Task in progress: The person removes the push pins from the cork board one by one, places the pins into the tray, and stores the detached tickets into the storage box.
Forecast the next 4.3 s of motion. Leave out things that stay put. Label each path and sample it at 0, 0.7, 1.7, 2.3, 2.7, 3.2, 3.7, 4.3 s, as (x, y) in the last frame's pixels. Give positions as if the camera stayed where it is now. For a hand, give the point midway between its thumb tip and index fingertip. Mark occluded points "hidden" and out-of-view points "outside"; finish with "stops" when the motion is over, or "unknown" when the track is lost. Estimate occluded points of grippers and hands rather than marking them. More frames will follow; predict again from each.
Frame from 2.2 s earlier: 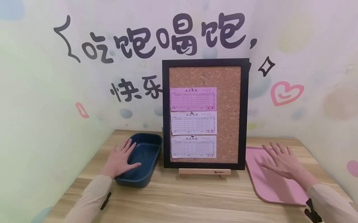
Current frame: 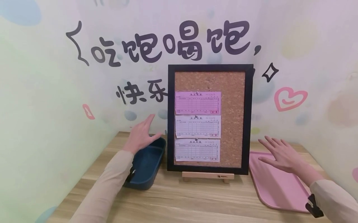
left hand: (158, 123) (171, 108) (172, 102) stops
right hand: (258, 150) (257, 149) (258, 124) (250, 111) (236, 106) (222, 100) (208, 97) (201, 96)

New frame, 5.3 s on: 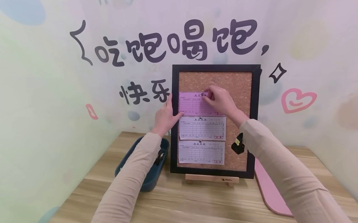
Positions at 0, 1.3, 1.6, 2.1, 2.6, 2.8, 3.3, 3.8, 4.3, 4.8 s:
small metal push pin: (202, 94) (202, 94) (202, 94) (202, 94) (203, 94) (203, 93) (204, 93) (205, 95) (209, 100) (211, 104)
right hand: (202, 95) (202, 94) (202, 94) (202, 94) (202, 94) (202, 94) (202, 94) (205, 97) (209, 103) (210, 106)

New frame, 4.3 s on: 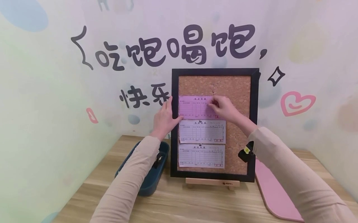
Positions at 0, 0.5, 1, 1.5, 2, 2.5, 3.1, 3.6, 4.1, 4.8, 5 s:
pink paper ticket: (201, 108) (201, 108) (201, 108) (201, 108) (201, 108) (202, 108) (202, 108) (202, 106) (199, 105) (189, 114) (185, 117)
small metal push pin: (209, 103) (210, 107) (210, 107) (210, 108) (210, 108) (210, 108) (210, 109) (213, 110) (217, 115) (229, 124) (231, 128)
left hand: (177, 107) (179, 101) (182, 100) (182, 100) (182, 102) (181, 100) (180, 102) (179, 100) (175, 103) (165, 114) (161, 119)
right hand: (209, 106) (210, 109) (210, 110) (209, 110) (209, 110) (209, 110) (209, 111) (212, 113) (216, 117) (228, 126) (231, 130)

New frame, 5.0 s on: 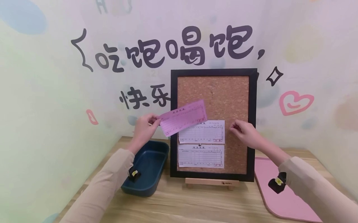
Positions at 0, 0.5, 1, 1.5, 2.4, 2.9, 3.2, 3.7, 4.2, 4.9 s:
pink paper ticket: (183, 118) (170, 128) (159, 139) (148, 151) (144, 156) (142, 155) (142, 156) (143, 158) (146, 161) (151, 167)
small metal push pin: (230, 128) (236, 139) (240, 148) (245, 156) (256, 169) (263, 177) (267, 182) (268, 188) stops
left hand: (160, 119) (147, 132) (135, 145) (125, 158) (122, 166) (125, 166) (126, 166) (128, 165) (134, 167) (138, 169)
right hand: (229, 130) (235, 141) (239, 151) (245, 159) (258, 170) (264, 177) (268, 182) (268, 187) stops

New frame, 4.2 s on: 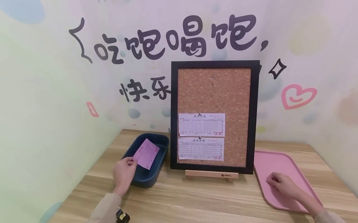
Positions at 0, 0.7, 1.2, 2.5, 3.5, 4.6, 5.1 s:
pink paper ticket: (145, 154) (150, 160) (151, 161) (150, 153) stops
left hand: (135, 159) (139, 161) (139, 163) (144, 160) (169, 129) (176, 125) (176, 125)
right hand: (267, 181) (267, 181) (267, 181) (267, 179) (249, 147) (215, 127) (211, 125)

